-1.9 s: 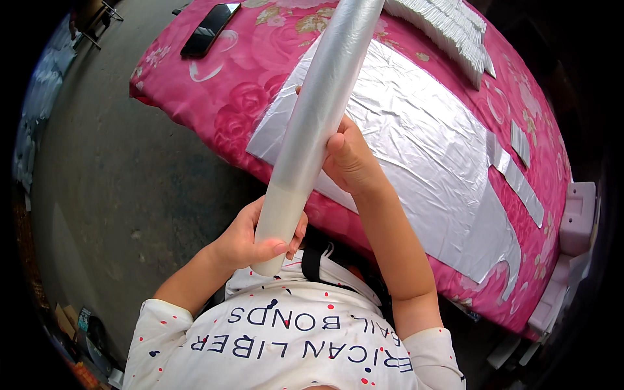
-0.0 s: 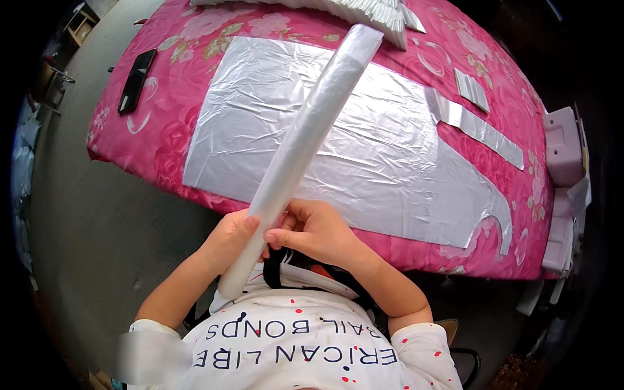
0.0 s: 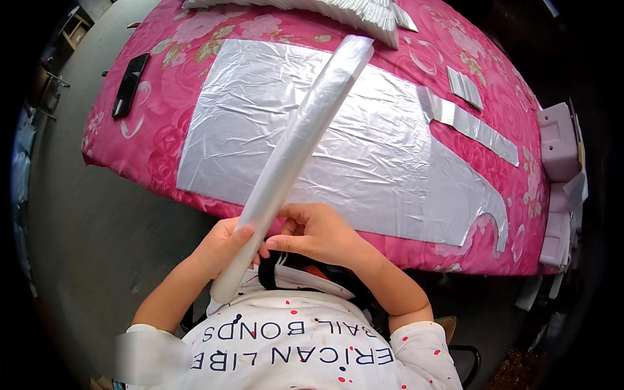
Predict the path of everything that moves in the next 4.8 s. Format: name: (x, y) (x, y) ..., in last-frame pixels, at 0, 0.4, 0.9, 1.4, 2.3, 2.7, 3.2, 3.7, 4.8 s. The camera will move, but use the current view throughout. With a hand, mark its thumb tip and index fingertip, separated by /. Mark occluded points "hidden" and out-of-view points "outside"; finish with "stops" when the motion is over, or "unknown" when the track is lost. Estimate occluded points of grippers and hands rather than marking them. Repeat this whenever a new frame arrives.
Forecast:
white plastic tube: (291, 161) (277, 208) (276, 212) (242, 251) (342, 155) (339, 167) (451, 141) (345, 147) (367, 96)
translucent white plastic bag: (307, 129) (299, 181) (300, 183) (396, 146) (367, 136) (360, 144) (361, 151) (350, 177) (353, 193)
left hand: (251, 223)/(267, 229) (249, 261)/(249, 264) (244, 262)/(255, 260) (200, 286)/(209, 276) (317, 259)/(336, 207) (324, 267)/(339, 221) (321, 256)/(347, 206) (326, 255)/(350, 236) (330, 233)/(350, 194)
right hand: (274, 236)/(275, 217) (377, 130)/(371, 127) (348, 125)/(351, 132) (453, 114)/(450, 118) (405, 92)/(403, 93) (371, 185)/(374, 155) (457, 179)/(466, 162) (377, 164)/(373, 140) (362, 214)/(358, 198)

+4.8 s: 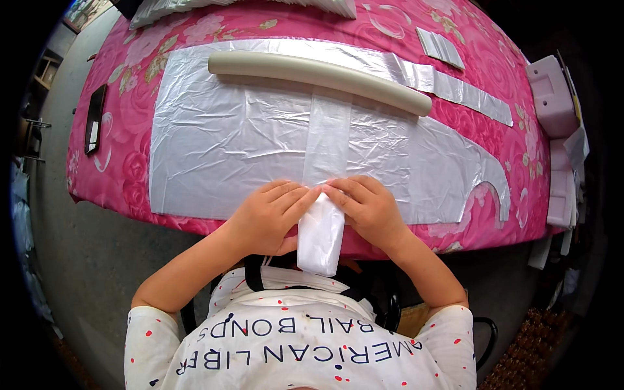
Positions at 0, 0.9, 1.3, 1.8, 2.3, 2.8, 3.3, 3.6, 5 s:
translucent white plastic bag: (324, 185) (330, 151) (331, 139) (325, 187) (319, 157) (330, 156) (332, 180) (299, 251) (442, 17)
left hand: (306, 232)/(319, 188) (331, 214)/(327, 158) (313, 180)/(326, 149) (296, 214)/(322, 195) (310, 166)/(290, 128) (340, 186)/(329, 128) (342, 227)/(334, 160) (296, 263)/(307, 224) (285, 222)/(294, 213)
right hand: (339, 205)/(330, 190) (343, 169)/(353, 153) (354, 160)/(336, 138) (341, 201)/(330, 189) (336, 163)/(341, 170) (337, 163)/(342, 169) (375, 184)/(386, 171) (356, 205)/(363, 185) (451, 27)/(454, 27)

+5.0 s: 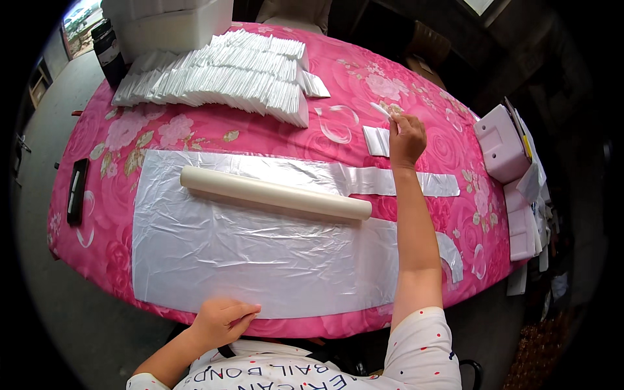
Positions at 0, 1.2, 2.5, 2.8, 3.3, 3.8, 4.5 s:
white plastic tube: (273, 197) (276, 195) hidden (330, 265) (329, 264) (335, 266) (320, 267)
translucent white plastic bag: (384, 111) (405, 146) stops
translucent white plastic bag: (273, 238) (273, 238) (277, 233) (281, 237) (287, 239) (304, 249) (239, 232)
left hand: (250, 315)/(257, 309) (261, 314)/(268, 302) unknown
right hand: (392, 120)/(395, 120) (334, 214)/(337, 183) (451, 252)/(453, 247) (449, 253)/(452, 254) (429, 243)/(433, 241) (318, 308)/(319, 294) (315, 343)/(335, 335)

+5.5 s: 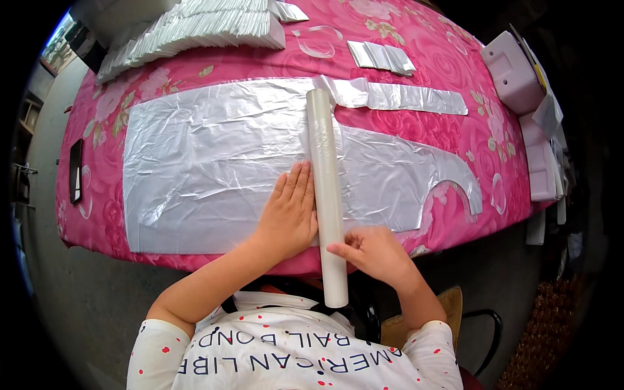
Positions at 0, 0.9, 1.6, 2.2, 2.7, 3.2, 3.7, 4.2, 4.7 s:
white plastic tube: (329, 193) (327, 184) (327, 184) (327, 184) (315, 186) (179, 205) (145, 200) (131, 201) (150, 211)
translucent white plastic bag: (229, 168) (245, 156) (225, 154) (207, 164) (250, 168) (163, 176) (144, 167) (123, 179) (139, 185)
left hand: (313, 212)/(309, 172) (309, 213)/(306, 174) (322, 209)/(314, 172) (264, 144)/(273, 128) (243, 94)/(261, 98) (118, 237)/(130, 223) (166, 281)/(137, 254) (160, 304)/(166, 270) (159, 318)/(184, 273)
right hand: (328, 244)/(346, 249) (464, 90)/(458, 80) (147, 169)/(141, 159) (268, 217)/(255, 187) (311, 229)/(300, 191) (191, 235)/(173, 209) (134, 236)/(117, 210) (125, 220)/(130, 191) (154, 249)/(151, 228)

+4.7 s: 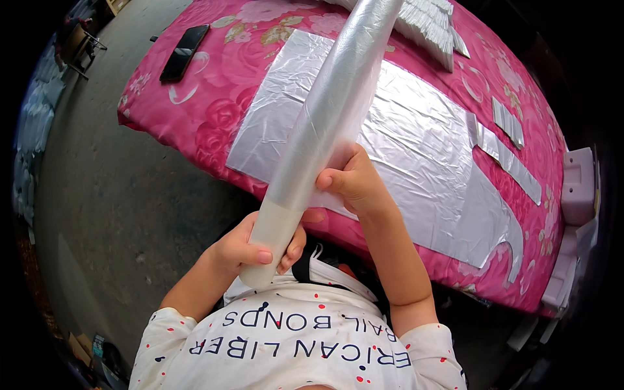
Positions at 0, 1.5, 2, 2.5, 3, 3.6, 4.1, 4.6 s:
white plastic tube: (314, 136) (328, 201) (286, 237) (366, 180) (393, 172) (456, 161) (396, 203) (418, 108)
translucent white plastic bag: (330, 105) (359, 182) (422, 169) (393, 163) (405, 151) (396, 163) (392, 170) (391, 174)
left hand: (274, 256)/(311, 216) (286, 256)/(288, 246) (245, 270)/(254, 264) (342, 188)/(360, 158) (358, 254)/(378, 203) (352, 269)/(381, 221) (345, 264)/(380, 235) (352, 247)/(378, 237)
right hand: (314, 177)/(305, 153) (421, 135)/(412, 139) (480, 138)/(476, 139) (449, 119)/(445, 121) (440, 108)/(436, 108) (462, 174)/(470, 158) (413, 221)/(418, 195) (429, 118)/(435, 96)

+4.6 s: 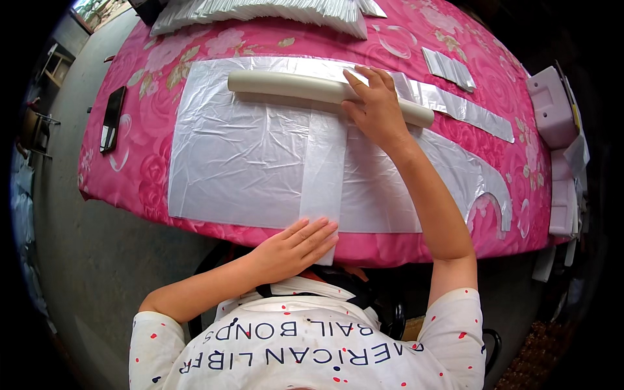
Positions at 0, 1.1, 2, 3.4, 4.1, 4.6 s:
translucent white plastic bag: (324, 171) (324, 185) (330, 156) (325, 196) (326, 200) (322, 202)
left hand: (310, 255)/(333, 237) (306, 222)/(315, 188) (338, 231)/(326, 176) (309, 242)/(319, 216) (313, 252)/(319, 245) (311, 254)/(321, 248)
right hand: (350, 97)/(347, 72) (342, 205)/(336, 191) (339, 183)/(346, 176) (343, 222)/(333, 212) (346, 245)/(342, 240) (344, 246)/(338, 240)

